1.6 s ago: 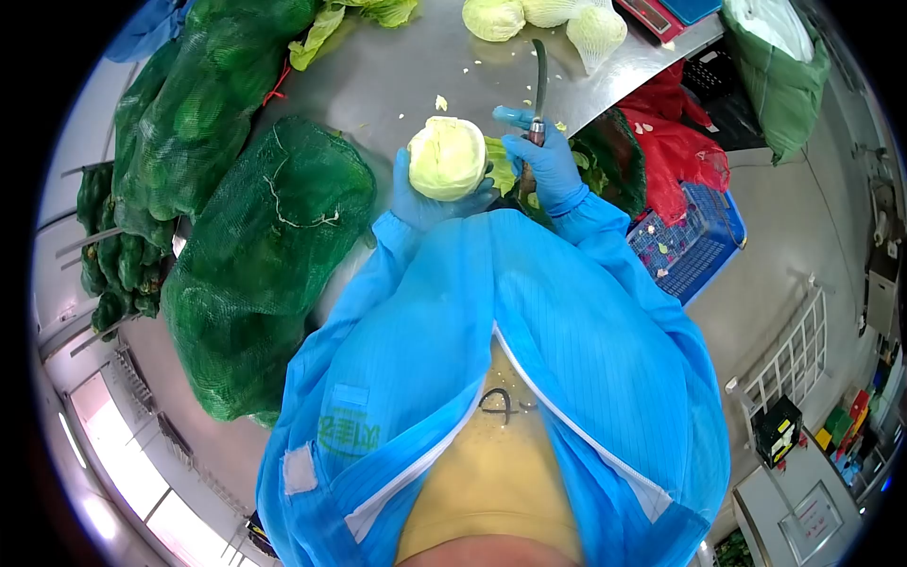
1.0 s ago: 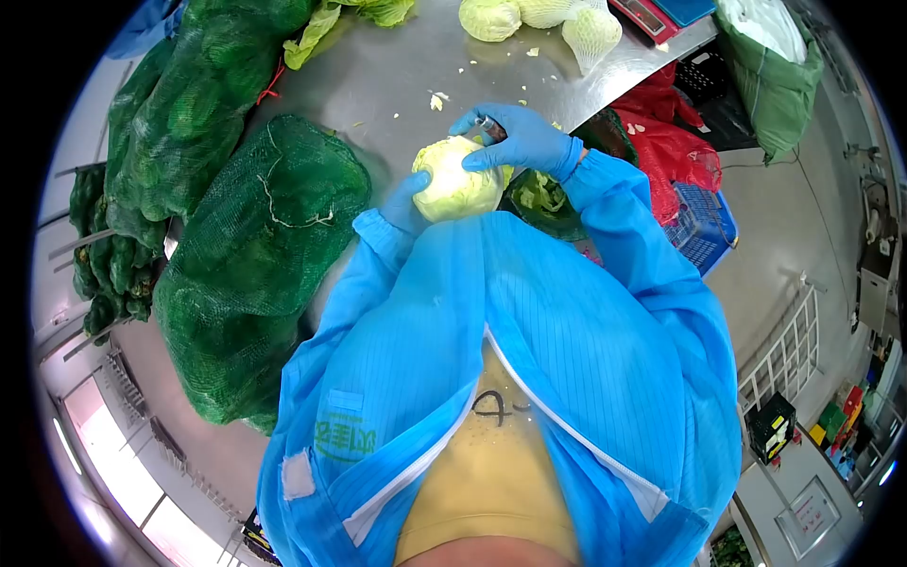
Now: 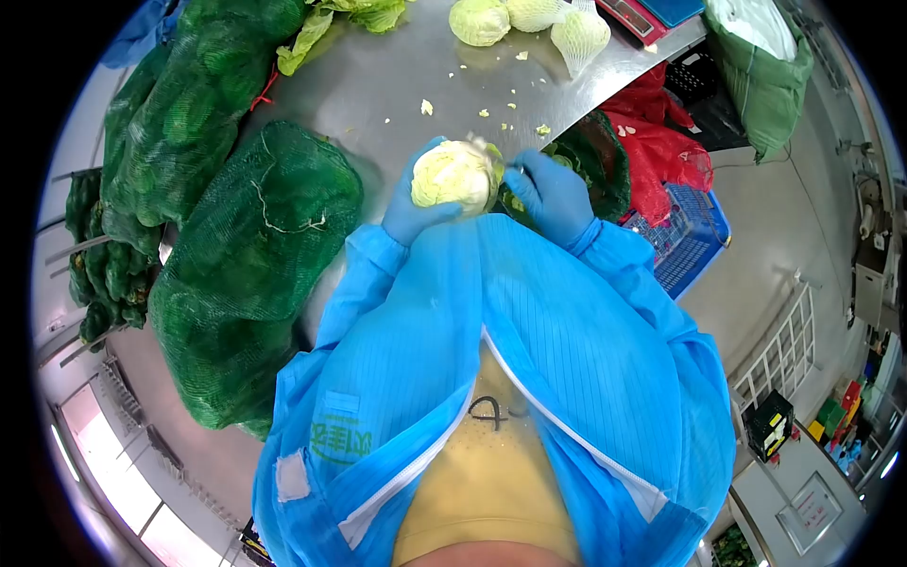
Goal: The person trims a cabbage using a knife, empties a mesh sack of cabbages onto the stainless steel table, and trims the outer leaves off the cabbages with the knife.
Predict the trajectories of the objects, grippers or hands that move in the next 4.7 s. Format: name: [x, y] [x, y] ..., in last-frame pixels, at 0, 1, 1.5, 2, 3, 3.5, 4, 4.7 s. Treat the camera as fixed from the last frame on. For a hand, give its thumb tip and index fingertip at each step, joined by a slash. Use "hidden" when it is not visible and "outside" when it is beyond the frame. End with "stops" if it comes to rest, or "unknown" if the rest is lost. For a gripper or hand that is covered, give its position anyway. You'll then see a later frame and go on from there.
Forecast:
pale trimmed cabbage: [453, 179] [440, 176] [437, 176] [431, 180] [422, 154] [420, 84] [414, 57] [414, 57]
knife: [502, 160] [517, 132] [474, 138] [518, 128] [559, 151] [583, 202] [598, 213] [603, 176]
green mesh sack: [251, 274] [251, 274] [251, 274] [251, 274] [251, 274] [251, 274] [251, 274] [212, 321]
left hand: [460, 208]/[442, 144] [463, 214]/[424, 134] [455, 201]/[425, 142] [442, 187]/[414, 143] [385, 146]/[428, 131] [383, 79]/[412, 80] [369, 151]/[376, 149] [294, 218]/[273, 218]
right hand: [505, 177]/[516, 171] [509, 167]/[523, 154] [463, 174]/[480, 151] [482, 168]/[490, 129] [551, 167]/[563, 155] [573, 216]/[582, 211] [594, 226]/[598, 230] [586, 198]/[588, 192]

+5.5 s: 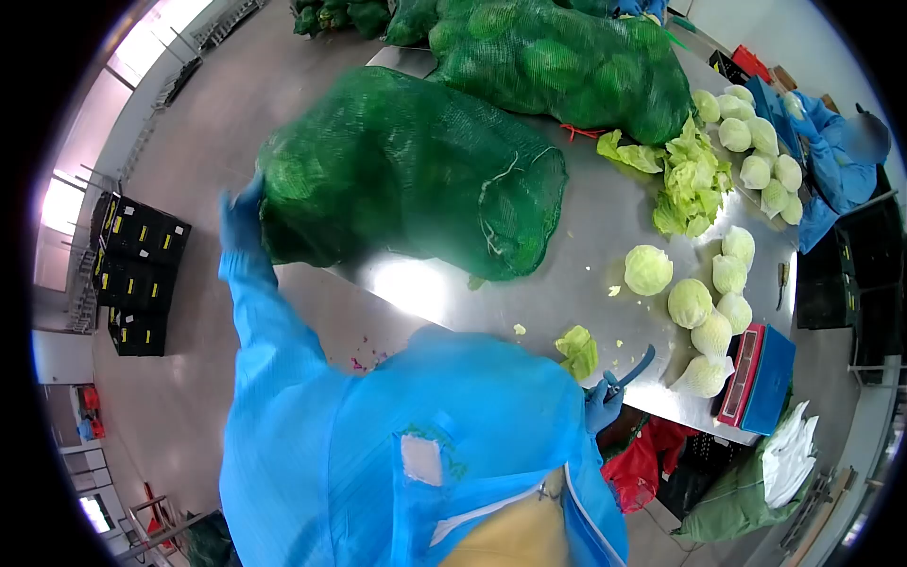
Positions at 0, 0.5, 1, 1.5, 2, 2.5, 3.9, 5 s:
knife: [628, 377] [623, 312] [572, 264] [611, 313] [599, 310] [583, 306] stops
green mesh sack: [404, 177] [391, 162] [383, 180] [344, 174] [89, 194] [266, 135] [227, 43] [258, 76]
left hand: [248, 188]/[283, 179] [253, 197]/[254, 190] [268, 244]/[265, 251] [267, 250]/[285, 265] [193, 190]/[209, 178] [255, 204]/[263, 205] unknown
right hand: [605, 381]/[607, 375] [597, 320]/[609, 304] [550, 287]/[560, 272] [609, 329]/[627, 323] [211, 225]/[191, 166] [297, 260]/[283, 235] unknown

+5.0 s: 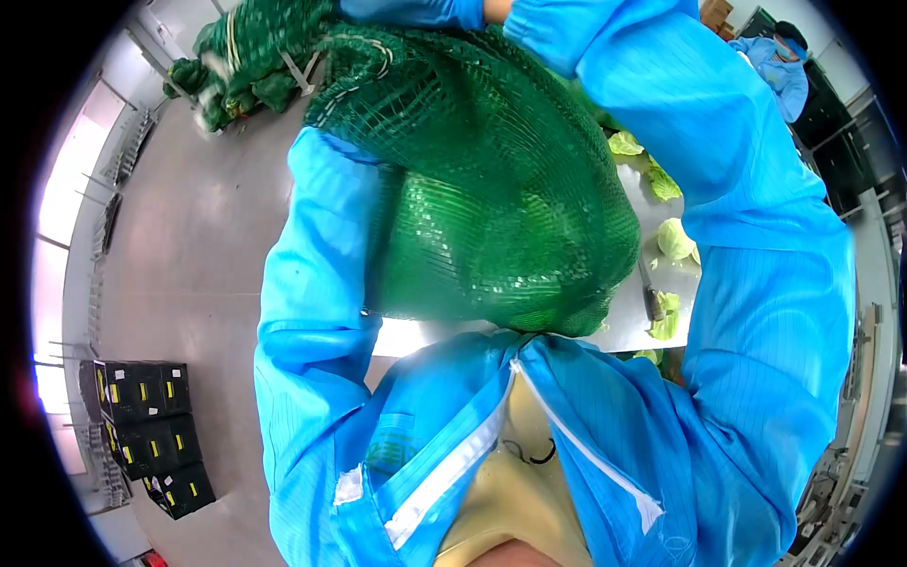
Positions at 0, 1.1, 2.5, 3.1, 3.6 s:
green mesh sack: [489, 191] [419, 274] [443, 218] [440, 236] [504, 218]
left hand: [306, 23]/[358, 11] [278, 251]/[292, 253] [276, 264]/[301, 271] [258, 275]/[287, 294] [372, 333]/[390, 316]
right hand: outside [522, 329]/[561, 257] [523, 222]/[521, 205] [508, 232]/[510, 218] [379, 309]/[368, 296]

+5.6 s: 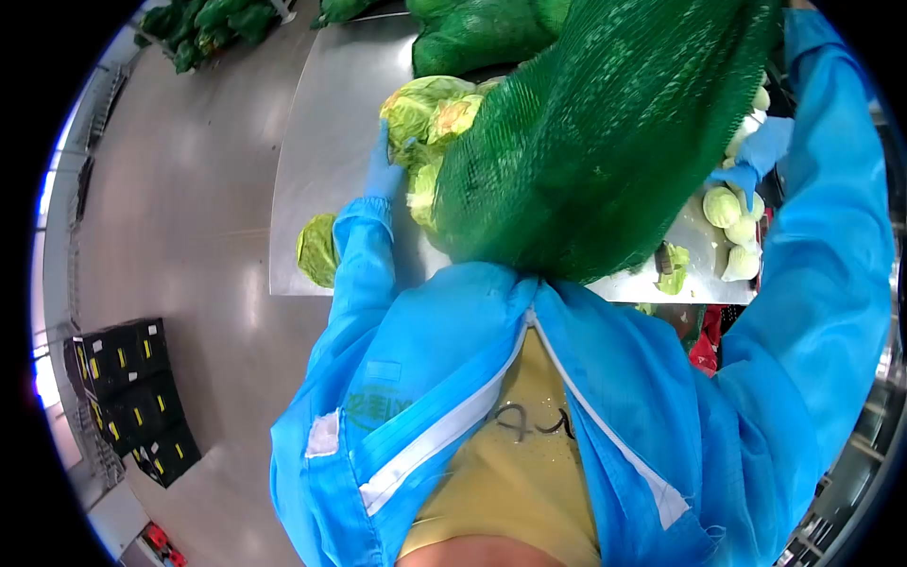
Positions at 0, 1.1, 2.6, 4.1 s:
green mesh sack: hidden [762, 171] [674, 497] hidden
small green cabbage: [320, 249] [387, 185] [398, 205] [398, 205]

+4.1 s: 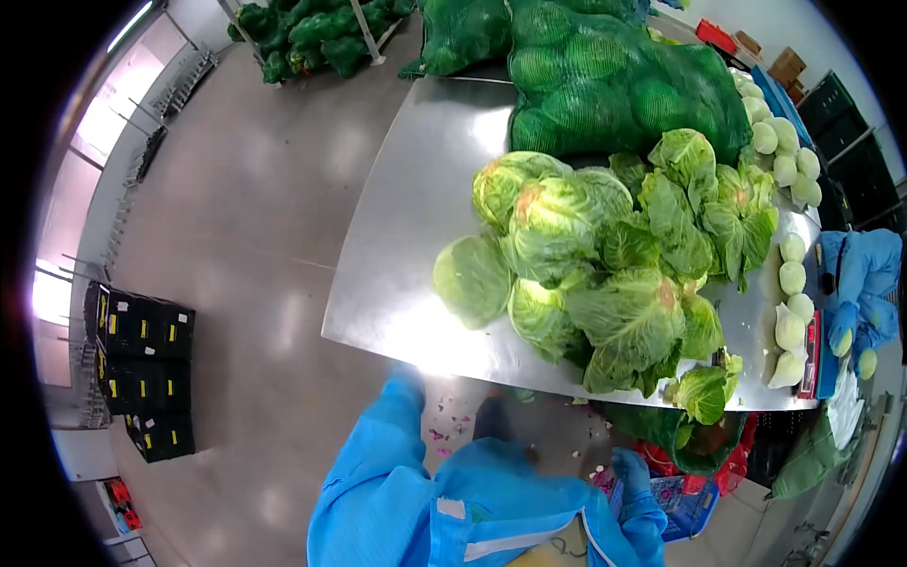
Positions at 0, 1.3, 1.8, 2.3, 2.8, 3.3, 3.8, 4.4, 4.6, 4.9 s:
knife: hidden [776, 393] [784, 431] [797, 445] [780, 408] [800, 409] [779, 441] [767, 427] stops
small green cabbage: [472, 279] [472, 279] [472, 279] [658, 309] [701, 374] [690, 384] [678, 378] [685, 384] stops
left hand: [426, 373]/[424, 379] [703, 441]/[716, 398] [700, 356]/[668, 335] [701, 335]/[674, 322] [718, 402]/[714, 355] [713, 414]/[727, 364] [711, 413]/[712, 364] [716, 417]/[718, 367] stops
right hand: [624, 454]/[618, 452] [725, 397]/[730, 388] [729, 432]/[736, 422] [737, 438]/[748, 425] [722, 400]/[738, 370] [744, 392]/[740, 396] [724, 432]/[726, 429] [713, 425]/[716, 422] stops

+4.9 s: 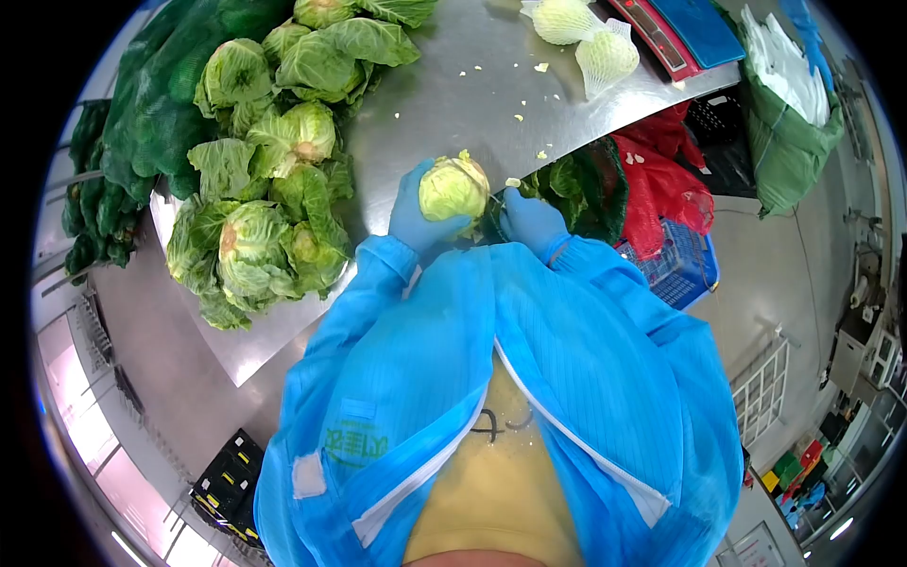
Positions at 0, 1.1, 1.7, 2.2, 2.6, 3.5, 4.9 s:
knife: [497, 201] [499, 162] [537, 149] [585, 183] [491, 171] [536, 157] [507, 156]
small green cabbage: [453, 191] [455, 189] [462, 187] [454, 182] [474, 174] [461, 177] [492, 168]
broad veined cabbage leaf: hidden hidden [501, 151] [537, 179] hidden hidden hidden
left hand: [466, 220]/[429, 163] [466, 223]/[416, 161] [468, 221]/[415, 154] [473, 200]/[408, 160] [487, 210]/[449, 148] [475, 210]/[432, 153] [507, 196]/[459, 142]
right hand: [503, 212]/[512, 204] [485, 200]/[484, 191] [519, 161]/[534, 165] [561, 195]/[581, 188] [498, 191]/[506, 152] [507, 162]/[526, 154] [518, 172]/[521, 136]

